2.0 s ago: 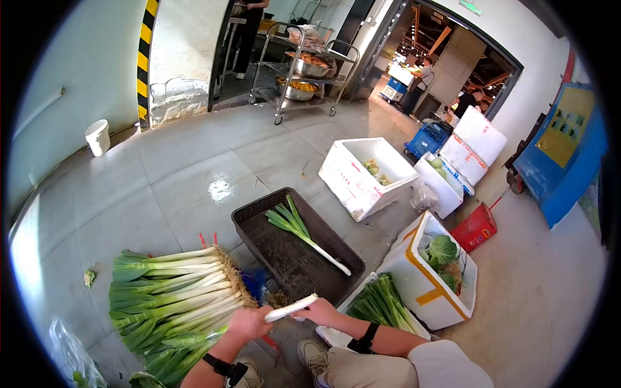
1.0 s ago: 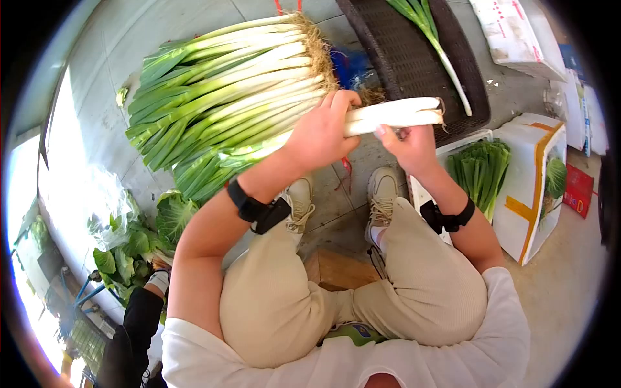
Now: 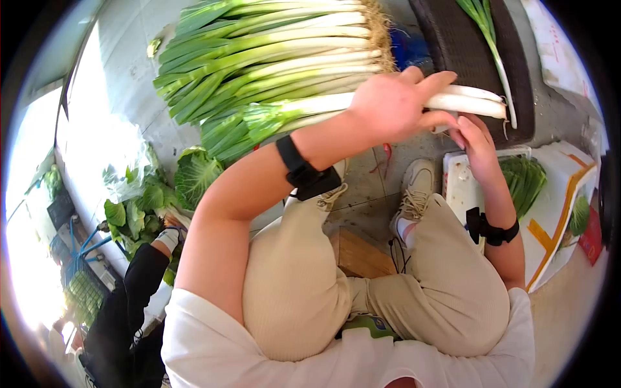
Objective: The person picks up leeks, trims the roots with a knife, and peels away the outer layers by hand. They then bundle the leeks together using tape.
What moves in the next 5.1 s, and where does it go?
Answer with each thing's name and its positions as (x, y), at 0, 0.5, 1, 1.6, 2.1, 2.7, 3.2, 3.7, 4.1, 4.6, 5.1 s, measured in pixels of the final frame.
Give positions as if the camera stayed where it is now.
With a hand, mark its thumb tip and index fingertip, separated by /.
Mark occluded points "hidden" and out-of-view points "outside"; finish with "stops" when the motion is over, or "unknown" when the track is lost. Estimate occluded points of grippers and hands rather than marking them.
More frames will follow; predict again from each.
bundle of trimmed leeks: (367, 101) (388, 102) (409, 89) (411, 91) (410, 86) (388, 81) (375, 63) (368, 99) (366, 52) (468, 44) (500, 43)
small roll of clear tape: (444, 126) (439, 120) (447, 115) (444, 118) (441, 120) (443, 116) (456, 135) hidden hidden hidden hidden
left hand: (451, 125)/(449, 76) (443, 119)/(423, 97) (457, 106)/(437, 80) (448, 122)/(420, 84) (449, 106)/(424, 82) (442, 97)/(423, 77) (418, 68)/(419, 47) (419, 113)/(422, 103) (425, 120)/(434, 112) (434, 118)/(460, 105) (395, 106)/(416, 81)
right hand: (459, 113)/(441, 112) (447, 118)/(442, 108) (448, 107)/(445, 97) (437, 120)/(437, 102) (445, 116)/(437, 109) (444, 112)/(437, 109) (461, 108)/(460, 115) (440, 136)/(453, 97) (438, 132)/(448, 133) (495, 123)/(501, 131) (507, 100)/(515, 107)

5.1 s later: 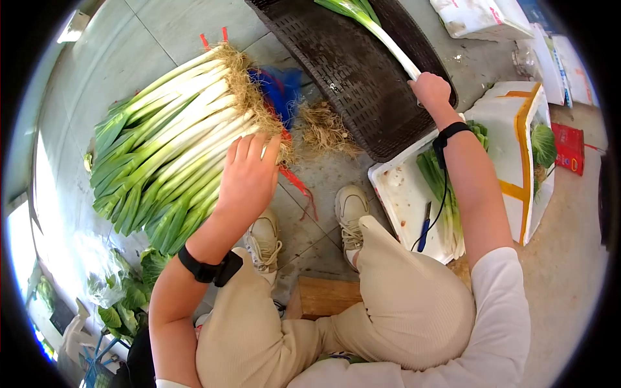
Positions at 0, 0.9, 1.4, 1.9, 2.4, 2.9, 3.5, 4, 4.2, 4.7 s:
bundle of trimmed leeks: (374, 28) (365, 33) (360, 34) (365, 56) (386, 86) stops
small roll of clear tape: hidden hidden (422, 107) (410, 114) (430, 203) (427, 209) stops
blue-handled knife: (425, 227) (425, 227) (425, 227) (425, 227) (425, 227) (425, 227) (424, 230) (443, 236) (446, 243) (431, 210)
left hand: (272, 166)/(278, 133) (268, 174)/(267, 145) (264, 177)/(263, 148) (256, 181)/(252, 161) (236, 184)/(237, 173) (233, 185)/(234, 179) (236, 189)/(237, 183) (238, 189)/(239, 184) (238, 188)/(239, 183) (250, 183)/(248, 176)
right hand: (410, 82)/(422, 84) (419, 86)/(421, 87) (406, 97)/(421, 93) (411, 97)/(408, 100) (422, 205)/(429, 201) (422, 214)/(429, 210) (421, 226)/(430, 229) (437, 236)/(441, 237) (441, 243)/(444, 246) (423, 210)/(421, 212)

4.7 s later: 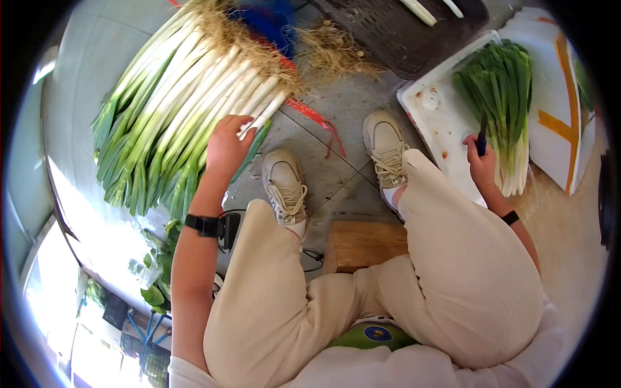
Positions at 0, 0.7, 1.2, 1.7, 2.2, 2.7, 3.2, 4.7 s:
blue-handled knife: (481, 140) (438, 125) (440, 126) (438, 127) (442, 127) (454, 126) (462, 128) (463, 131)
loose green leek leaf: (253, 148) (253, 148) (253, 148) (252, 158) (232, 142) (259, 120) (303, 69) (331, 41)
left hand: (254, 126)/(251, 120) (253, 136)/(251, 123) (254, 142)/(247, 132) (250, 163)/(245, 155) (235, 146)/(237, 140) (253, 125)/(256, 120) (299, 74)/(309, 68) (305, 72)/(310, 60)
right hand: (467, 139)/(465, 143) (439, 128)/(436, 130) (439, 129)/(436, 131) (438, 129)/(436, 131) (441, 128)/(437, 131) (444, 131)/(442, 134) (447, 134)/(445, 137) (447, 138)/(445, 140)

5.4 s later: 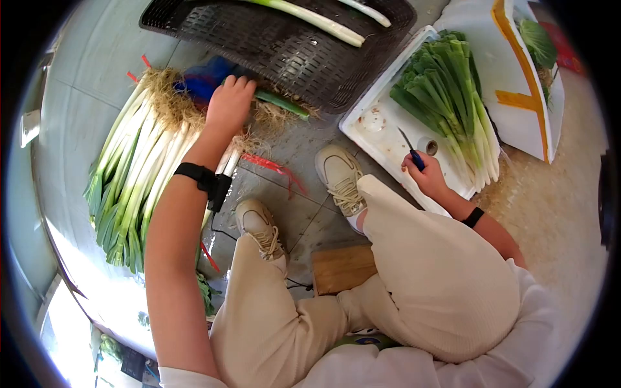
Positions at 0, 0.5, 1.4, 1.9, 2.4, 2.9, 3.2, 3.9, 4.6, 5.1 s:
blue-handled knife: (414, 156) (412, 155) (328, 107) (535, 50) (448, 60) (359, 112) (337, 128) (309, 146) (267, 149) (271, 142)
loose green leek leaf: (272, 98) (272, 106) (288, 99) (523, 14) hidden hidden hidden hidden hidden hidden
single leek: (207, 203) (207, 203) (207, 203) (207, 203) (207, 203) (207, 203) (207, 203) (199, 203) (196, 196) (199, 192)
left hand: (244, 98)/(251, 82) (247, 105)/(247, 95) (255, 131)/(261, 128) (240, 157)/(249, 152) (244, 159)/(242, 156) (211, 187)/(203, 177) (218, 175)/(207, 164) (221, 173)/(213, 161) (229, 155)/(223, 147) (235, 144)/(231, 138)
right hand: (407, 161)/(405, 162) (409, 162)/(406, 161) (315, 134)/(293, 113) (544, 28)/(536, 17) (430, 60)/(419, 60) (352, 128)/(355, 121) (332, 140)/(336, 133) (308, 159)/(308, 151) (267, 161)/(285, 163) (274, 130)/(280, 170)

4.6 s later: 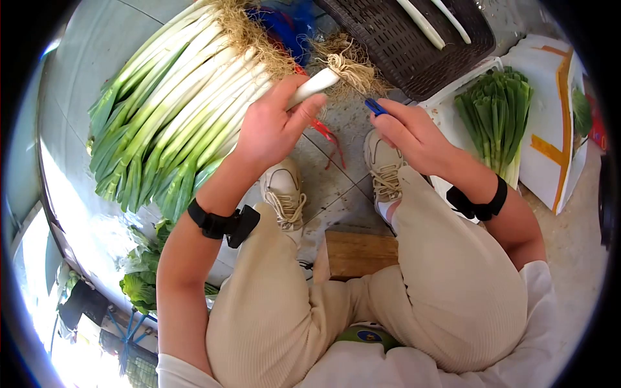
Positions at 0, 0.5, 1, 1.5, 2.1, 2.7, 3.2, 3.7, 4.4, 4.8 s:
blue-handled knife: (372, 105) (383, 100) (402, 102) (416, 122) (431, 121) (434, 116) (417, 113) (410, 112) (412, 113) (404, 120)
single leek: (252, 131) (258, 127) (260, 115) (221, 122) (269, 91) (310, 105) (301, 112) (306, 125) (298, 118) (300, 124)
left hand: (319, 96)/(307, 86) (332, 86)/(320, 80) (349, 85)/(335, 77) (353, 97)/(337, 77) (371, 83)/(373, 63) (410, 91)/(409, 69) (391, 98)/(387, 78) (380, 92)/(372, 70) (382, 96)/(375, 78) (390, 101)/(371, 94)
right hand: (374, 117)/(379, 128) (395, 89)/(377, 131) (409, 99)/(404, 132) (419, 122)/(409, 146) (434, 121)/(423, 144) (438, 120)/(425, 137) (422, 116)/(408, 132) (413, 115)/(407, 135) (414, 117)/(409, 137) (406, 124)/(401, 138)

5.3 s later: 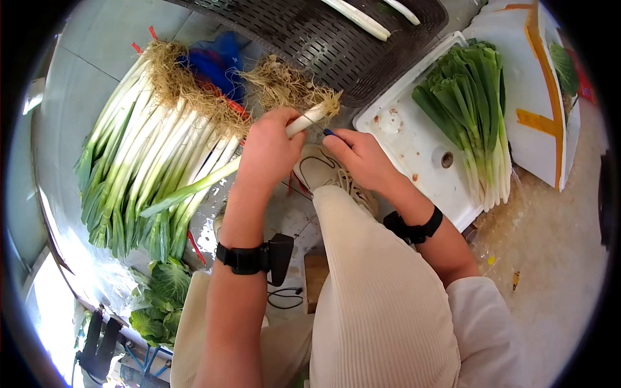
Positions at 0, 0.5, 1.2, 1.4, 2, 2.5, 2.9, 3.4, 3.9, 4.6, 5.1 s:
blue-handled knife: (329, 133) (344, 117) (347, 136) (347, 138) (344, 123) (346, 122) (344, 120) (347, 131) (345, 128) (322, 123) (327, 110)
single leek: (233, 166) (230, 160) (230, 161) (231, 161) (233, 160) (234, 160) (234, 159) (234, 160) (232, 157) (217, 163) (198, 157)
left hand: (301, 124)/(297, 107) (318, 118)/(303, 110) (336, 116)/(299, 127) (337, 114)/(301, 129) (339, 114)/(298, 130) (340, 114)/(299, 130) (327, 113)/(306, 117) (319, 117)/(311, 106) (318, 120)/(308, 105) (290, 113)/(281, 100) (267, 95)/(258, 88)
right hand: (324, 139)/(331, 148) (342, 117)/(349, 139) (341, 116)/(344, 148) (342, 117)/(345, 149) (341, 123)/(347, 150) (342, 123)/(349, 151) (342, 117)/(353, 147) (344, 116)/(352, 149) (341, 116)/(354, 146) (313, 108)/(333, 136) (326, 90)/(330, 126)

